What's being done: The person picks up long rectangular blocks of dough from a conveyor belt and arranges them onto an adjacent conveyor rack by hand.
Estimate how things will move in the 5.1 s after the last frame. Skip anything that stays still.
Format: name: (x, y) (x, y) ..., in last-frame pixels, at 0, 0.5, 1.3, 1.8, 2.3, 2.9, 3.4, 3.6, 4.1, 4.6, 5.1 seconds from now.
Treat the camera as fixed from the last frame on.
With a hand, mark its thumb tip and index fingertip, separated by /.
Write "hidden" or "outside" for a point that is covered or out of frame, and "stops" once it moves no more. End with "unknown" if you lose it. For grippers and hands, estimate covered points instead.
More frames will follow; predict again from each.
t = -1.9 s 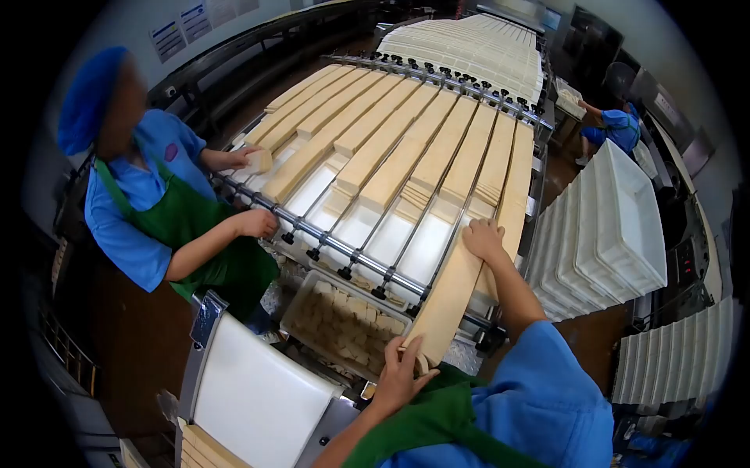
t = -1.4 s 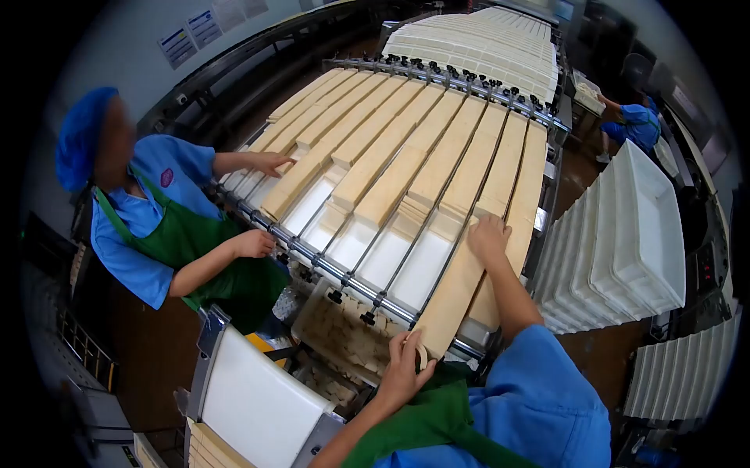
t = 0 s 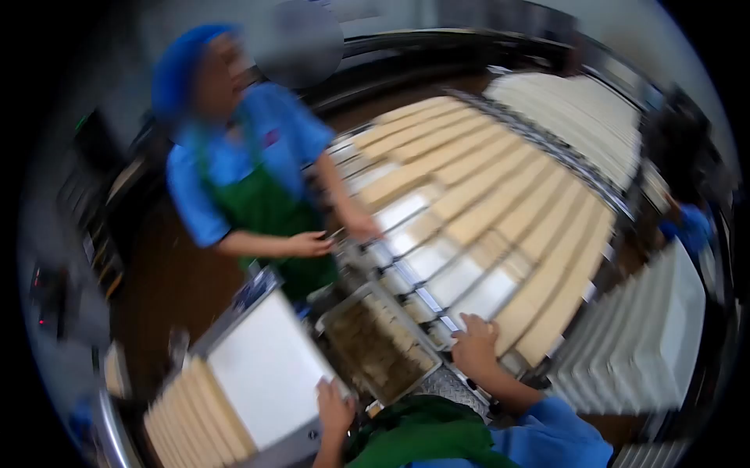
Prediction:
long beige dough block: (220, 407) (220, 407) (223, 407) (271, 381) (406, 342) (476, 307) (491, 293) (508, 276) (494, 286) stops
left hand: (350, 398)/(334, 379) (263, 435)/(243, 443) (258, 437)/(240, 443) (285, 422)/(261, 410) (369, 387)/(347, 355) (446, 356)/(440, 325) (470, 336)/(468, 309) (462, 337)/(465, 307) (370, 355)/(358, 335) (267, 429)/(246, 436) (250, 435)/(231, 443)
right hand: (455, 349)/(455, 340) (298, 378)/(296, 358) (201, 381)/(199, 361) (260, 344)/(276, 318) (456, 294)/(484, 289) (513, 257)/(523, 256) (507, 264)/(517, 251) (462, 315)/(465, 301) (458, 314)/(457, 310) (385, 331)/(388, 317) (246, 383)/(243, 364)

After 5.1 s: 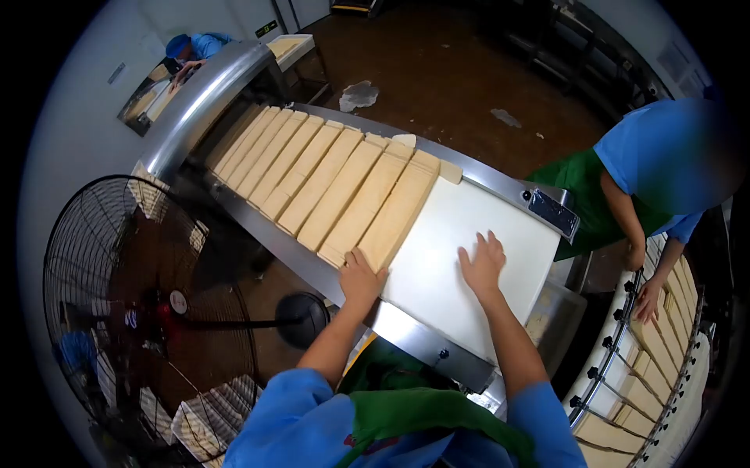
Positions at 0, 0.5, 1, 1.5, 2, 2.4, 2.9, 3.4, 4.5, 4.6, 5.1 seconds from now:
long beige dough block: (400, 212) (394, 213) (473, 271) (586, 354) (606, 400) (612, 405) (613, 410) (619, 412) (626, 417) (626, 417) hidden
left hand: (384, 271)/(354, 251) (386, 275)/(355, 250) (431, 314)/(419, 281) (532, 350)/(549, 319) (584, 405)/(608, 378) (593, 410)/(614, 388) (593, 408)/(612, 389) (594, 407)/(614, 386) (455, 305)/(444, 284) (405, 291)/(385, 272) (389, 269)/(362, 247)
right hand: (462, 251)/(479, 236) (404, 169)/(424, 156) (507, 228)/(536, 226) (612, 356)/(619, 369) (624, 404)/(615, 410) (625, 409)/(624, 412) (626, 410)/(630, 412) (626, 397)/(634, 400) (597, 387)/(600, 383) (595, 379)/(598, 376) (485, 265)/(496, 252)

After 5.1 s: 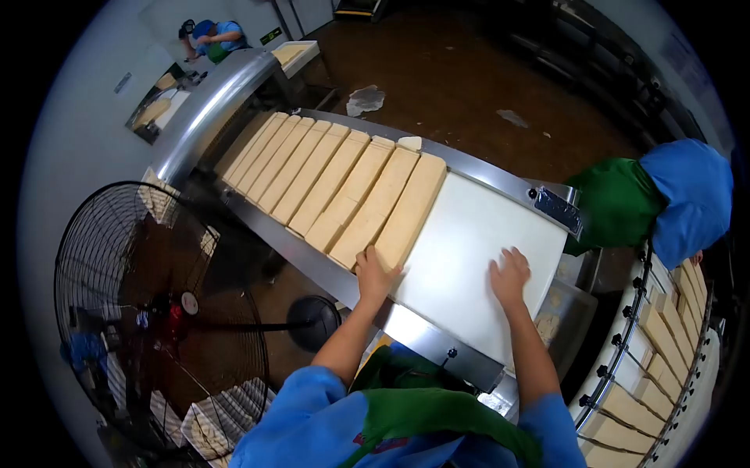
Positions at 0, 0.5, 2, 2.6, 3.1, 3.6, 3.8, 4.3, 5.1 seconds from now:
long beige dough block: (410, 213) (406, 214) (640, 383) (654, 397) (653, 404) stops
left hand: (399, 269)/(372, 247) (404, 269)/(373, 247) (618, 370)/(633, 361) (583, 368)/(604, 350) (523, 376)/(524, 372) (520, 377)/(521, 374) (521, 379)/(526, 375) stops
right hand: (493, 263)/(504, 250) (412, 172)/(430, 156) (639, 383)/(643, 386) (620, 370)/(629, 363) stops

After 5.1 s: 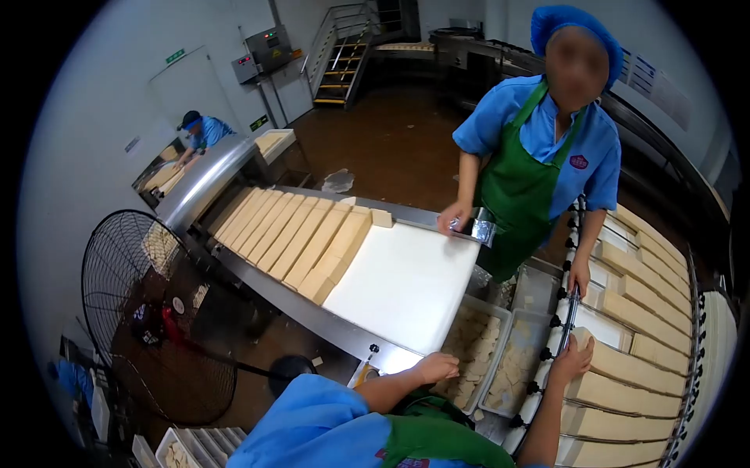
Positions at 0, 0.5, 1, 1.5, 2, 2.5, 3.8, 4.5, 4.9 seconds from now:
long beige dough block: (320, 243) (320, 243) (320, 243) (320, 243) (320, 243) (320, 243) (390, 262) (565, 299) (594, 315)
left hand: (451, 372)/(446, 372) (457, 378)/(442, 376) (460, 374)/(447, 372) (458, 377)/(445, 374) (387, 331)/(379, 325) (317, 301)/(295, 282) (354, 305)/(344, 282) (516, 302)/(528, 268) (555, 304)/(569, 284)
right hand: (569, 346)/(573, 336) (569, 347)/(576, 337) (569, 350)/(578, 337) (569, 350)/(573, 342) (573, 346)/(578, 341) (438, 300)/(439, 291) (406, 249)/(434, 243) (602, 307)/(614, 327) (625, 327)/(626, 339)

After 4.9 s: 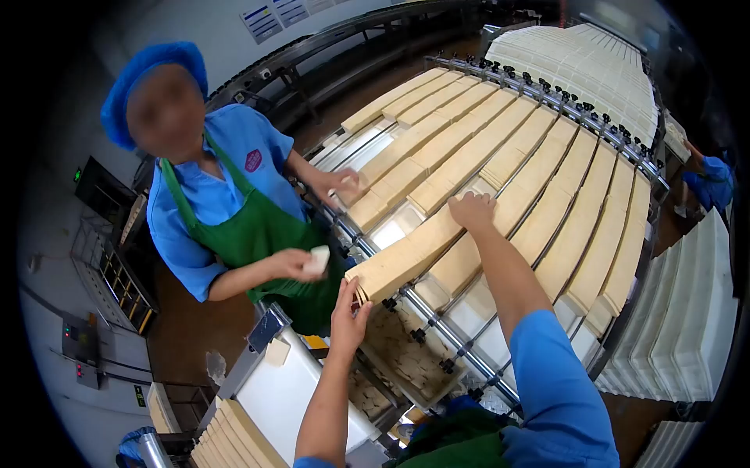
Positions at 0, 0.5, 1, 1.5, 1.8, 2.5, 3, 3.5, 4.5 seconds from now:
long beige dough block: (408, 254) (428, 238) (434, 228) (434, 228) (437, 232) (454, 212) (454, 212) (454, 212) hidden
left hand: (368, 303)/(354, 277) (390, 285)/(385, 263) (399, 278)/(395, 257) (402, 277)/(397, 257) (405, 274)/(403, 255) (395, 364)/(393, 350) (358, 398)/(349, 388) (357, 441)/(357, 436) outside
right hand: (453, 199)/(470, 198) (471, 188)/(481, 187) (471, 188)/(488, 173) (456, 183)/(474, 167) (462, 176)/(483, 165) (461, 214)/(467, 192) (409, 339)/(412, 327) (409, 341)/(412, 334) (301, 402)/(294, 387)

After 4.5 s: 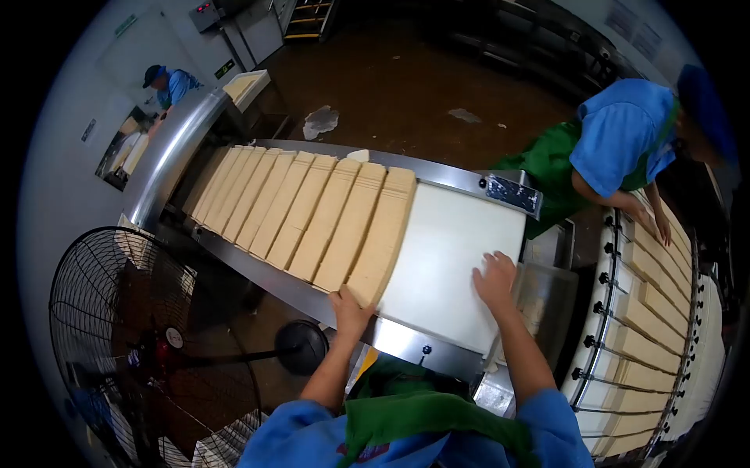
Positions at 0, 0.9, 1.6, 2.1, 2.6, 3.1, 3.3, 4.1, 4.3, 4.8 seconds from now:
long beige dough block: (383, 236) (441, 259) (583, 431) (577, 454) (590, 455) (599, 454) (590, 450) hidden hidden hidden
small dough scrap: hidden hidden hidden hidden hidden (563, 447) (573, 405) hidden hidden hidden
left hand: (372, 306)/(346, 287) (410, 323)/(394, 290) (541, 424)/(562, 429) (523, 463)/(533, 462) (543, 454)/(553, 463) (557, 441)/(566, 441) (564, 407)/(577, 401) (371, 307)/(337, 289) (368, 301)/(338, 282) (377, 300)/(343, 275)
right hand: (475, 271)/(487, 255) (462, 218)/(490, 213) (603, 433)/(598, 445) (604, 443)/(599, 448) (608, 447)/(611, 449) (613, 436)/(616, 447) (614, 420)/(622, 428) (499, 295)/(510, 279) (449, 264)/(462, 245) (374, 187)/(391, 169)

